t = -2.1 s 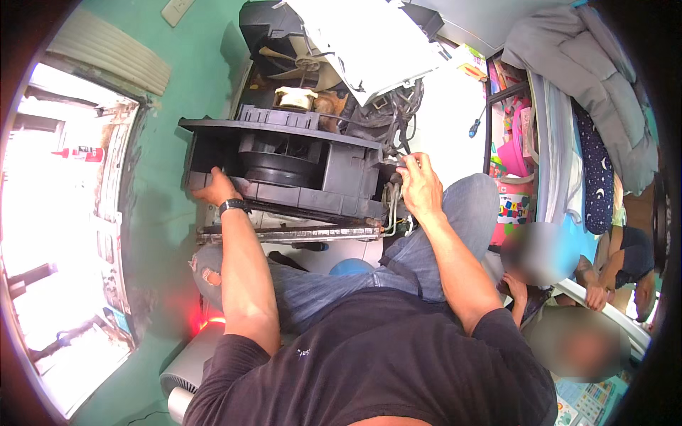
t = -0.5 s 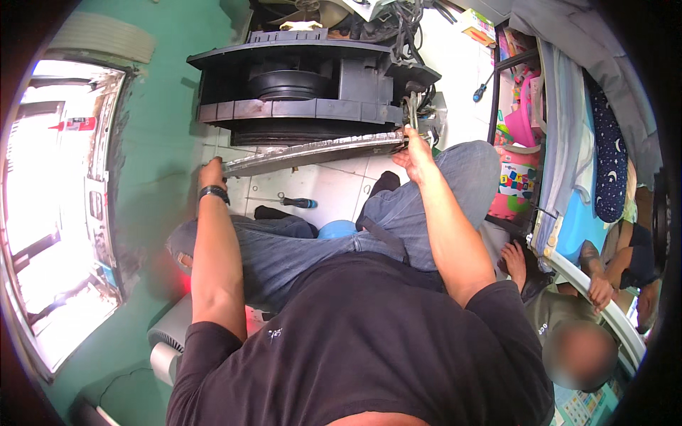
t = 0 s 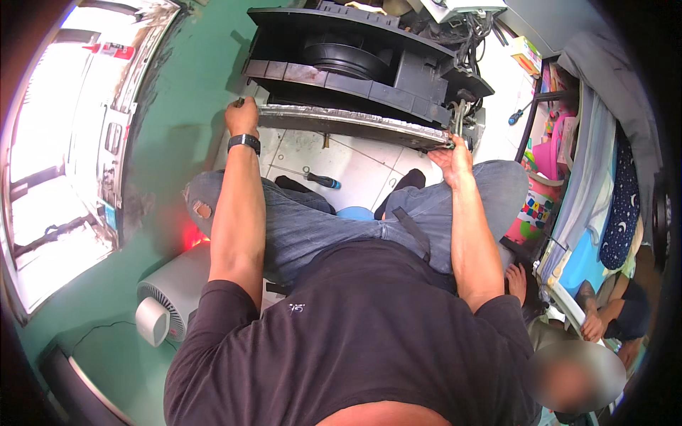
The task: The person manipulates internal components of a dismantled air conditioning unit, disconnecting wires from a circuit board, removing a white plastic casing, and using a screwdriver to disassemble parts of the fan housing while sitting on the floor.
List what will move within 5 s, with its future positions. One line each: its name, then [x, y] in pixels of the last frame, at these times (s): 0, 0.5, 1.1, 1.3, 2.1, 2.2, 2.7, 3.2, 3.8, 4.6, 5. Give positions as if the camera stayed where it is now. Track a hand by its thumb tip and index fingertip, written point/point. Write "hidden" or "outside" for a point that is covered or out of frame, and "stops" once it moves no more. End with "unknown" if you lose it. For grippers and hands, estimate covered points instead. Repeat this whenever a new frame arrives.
silver finned evaporator coil: [352, 124] [348, 113] [313, 105] [296, 104] [284, 109] [281, 107] [292, 96] [313, 97] [374, 95] [396, 112] [382, 115]
left hand: [246, 100]/[242, 103] [252, 78]/[246, 81] [241, 90]/[245, 86] [244, 90]/[249, 87] [250, 86]/[257, 84] [248, 87]/[254, 84] [241, 78]/[247, 77] [241, 69]/[248, 77] [237, 67]/[241, 74] [226, 70]/[224, 80] [223, 70]/[222, 80]
right hand: [454, 133]/[441, 135] [452, 135]/[440, 135] [456, 136]/[444, 135] [460, 139]/[448, 137] [466, 139]/[451, 135] [463, 140]/[449, 135] [456, 135]/[444, 135] [455, 137]/[442, 138] [447, 138]/[439, 132] [429, 138]/[427, 138] [425, 143]/[424, 141]

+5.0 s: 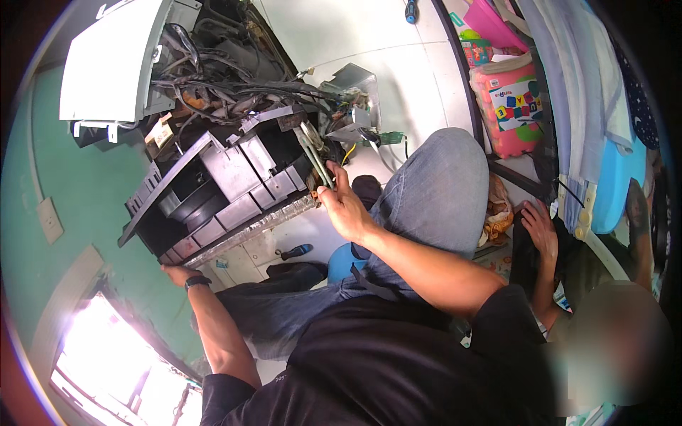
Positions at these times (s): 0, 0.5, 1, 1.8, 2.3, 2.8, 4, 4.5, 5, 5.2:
silver finned evaporator coil: [252, 228] [251, 229] [266, 228] [270, 213] [273, 208] [271, 218] [259, 211] [263, 205] [259, 196] [254, 202]
left hand: [159, 265]/[168, 259] [165, 267]/[170, 263] [186, 279]/[184, 278] [188, 260]/[187, 263] [192, 259]/[187, 258] [188, 262]/[182, 258] [176, 265]/[177, 258] [176, 261]/[177, 253] [168, 250]/[175, 242] [166, 252]/[171, 243]
right hand: [320, 188]/[324, 171] [327, 180]/[326, 179] [344, 173]/[334, 170] [340, 173]/[329, 172] [339, 170]/[328, 171] [344, 175]/[333, 169] [344, 169]/[329, 167] [349, 165]/[334, 165] [341, 158]/[330, 158] [333, 152]/[323, 158]

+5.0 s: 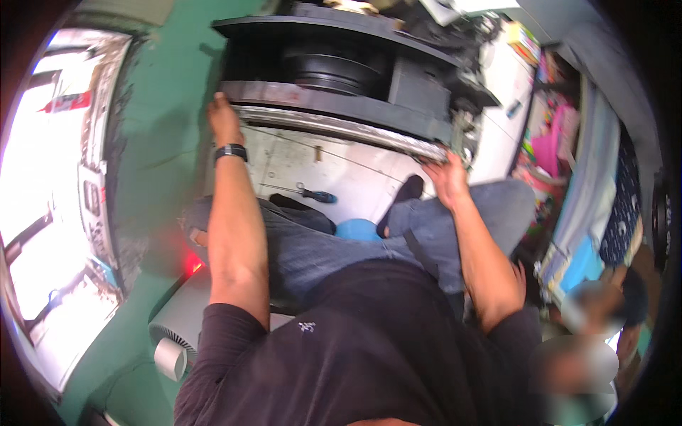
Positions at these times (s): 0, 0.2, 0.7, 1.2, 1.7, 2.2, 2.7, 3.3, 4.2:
silver finned evaporator coil: [339, 128] [335, 128] [335, 126] [337, 126] [329, 119] [324, 114] [307, 109] [301, 110] [301, 110]
blue and black screwdriver: [308, 194] [308, 194] [308, 194] [308, 194] [308, 194] [308, 194] [308, 194] [308, 194] [324, 165]
left hand: [217, 93]/[221, 97] [217, 92]/[220, 92] [218, 89]/[212, 98] [229, 86]/[204, 109] [221, 79]/[201, 90] [225, 59]/[201, 69] [208, 75]/[194, 82] [98, 231]/[95, 227] [103, 248]/[101, 243]
right hand: [448, 151]/[433, 146] [444, 144]/[430, 142] [441, 142]/[425, 139] [443, 135]/[430, 138] [428, 134]/[410, 141] [424, 137]/[405, 146] [420, 152]/[421, 145] [523, 164]/[516, 156] [347, 173]/[342, 157]

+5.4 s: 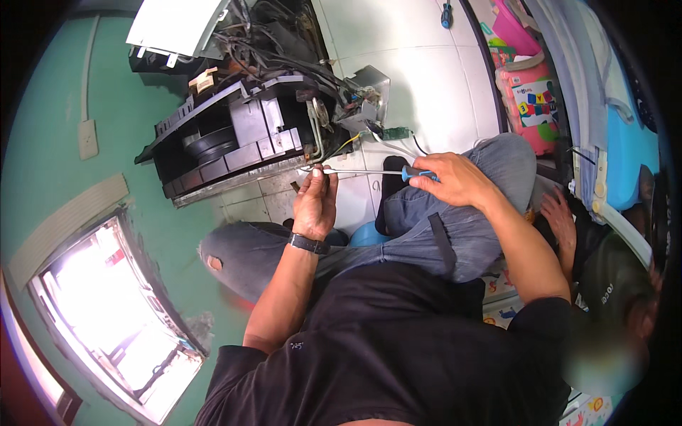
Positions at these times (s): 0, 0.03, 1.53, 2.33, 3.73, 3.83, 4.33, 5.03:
blue and black screwdriver: [403, 174] [403, 173] hidden [437, 113] stops
blue and black screwdriver: [447, 6] [447, 6] [447, 6] [448, 30] [392, 178] [401, 174] [417, 143] [407, 121]
left hand: [314, 172]/[316, 169] [315, 172]/[318, 168] [309, 199]/[312, 204] [339, 181]/[342, 182] [322, 162]/[327, 157] [325, 160]/[330, 154] [325, 161]/[331, 149] [302, 163]/[292, 124]
right hand: [415, 183]/[419, 169] [416, 182]/[420, 168] [440, 125]/[448, 117] [446, 56]/[442, 47] [426, 172]/[419, 152] [426, 169]/[419, 149] [429, 148]/[419, 131] [399, 133]/[393, 122]

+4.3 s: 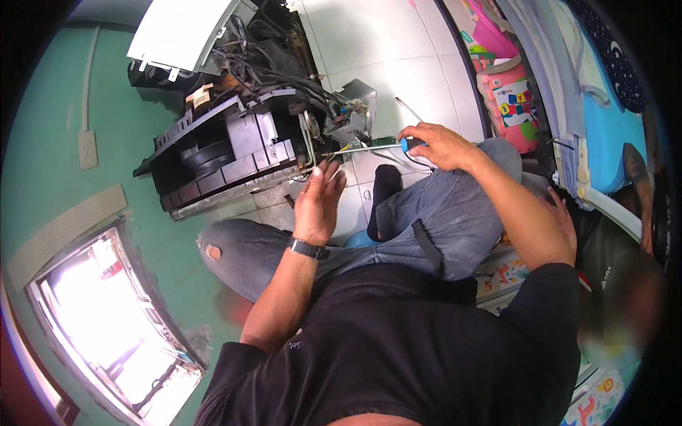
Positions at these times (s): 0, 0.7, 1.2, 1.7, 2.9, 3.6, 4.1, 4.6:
blue and black screwdriver: [399, 146] [377, 134] [368, 136] [367, 137] [369, 141] stops
left hand: [315, 171]/[321, 160] [294, 175]/[284, 138] [291, 173]/[283, 138] [292, 172]/[283, 138] [304, 179]/[290, 135] [355, 169]/[355, 164] [341, 139]/[349, 142] [341, 139]/[348, 139]
right hand: [414, 153]/[403, 138] [385, 142]/[379, 132] [377, 144]/[368, 136] [375, 146]/[365, 136] [378, 142]/[382, 136] [382, 135]/[386, 133] [393, 133]/[391, 127] [395, 143]/[391, 131]

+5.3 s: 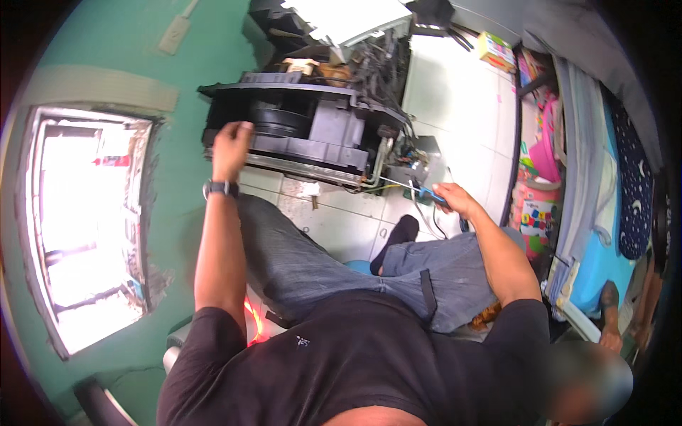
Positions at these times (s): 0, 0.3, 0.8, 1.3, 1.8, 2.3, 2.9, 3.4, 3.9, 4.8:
silver finned evaporator coil: [290, 170] [290, 170] [290, 170] [290, 170] [290, 170] [296, 165] [353, 165] [340, 175] stops
air conditioner unit with black fan housing: [292, 124] [292, 124] [292, 124] [292, 124] [292, 124] [298, 123] [341, 120] stops
blue and black screwdriver: [422, 191] [416, 187] [416, 196] [419, 192] [416, 180] [406, 154] [475, 112] [504, 105] [434, 124] [397, 152]
left hand: [255, 130]/[251, 131] [201, 138]/[192, 145] [207, 135]/[199, 144] [203, 138]/[199, 143] [205, 138]/[199, 138] [216, 147]/[211, 146] [270, 171]/[278, 166] [250, 182]/[258, 177] [129, 267]/[122, 263] [128, 273]/[125, 272]
right hand: [430, 192]/[434, 195] [424, 193]/[430, 189] [423, 191]/[427, 203] [421, 197]/[422, 196] [402, 188]/[409, 178] [394, 161]/[395, 155] [469, 125]/[467, 117] [488, 112]/[491, 107] [424, 132]/[429, 126] [389, 167]/[394, 159]

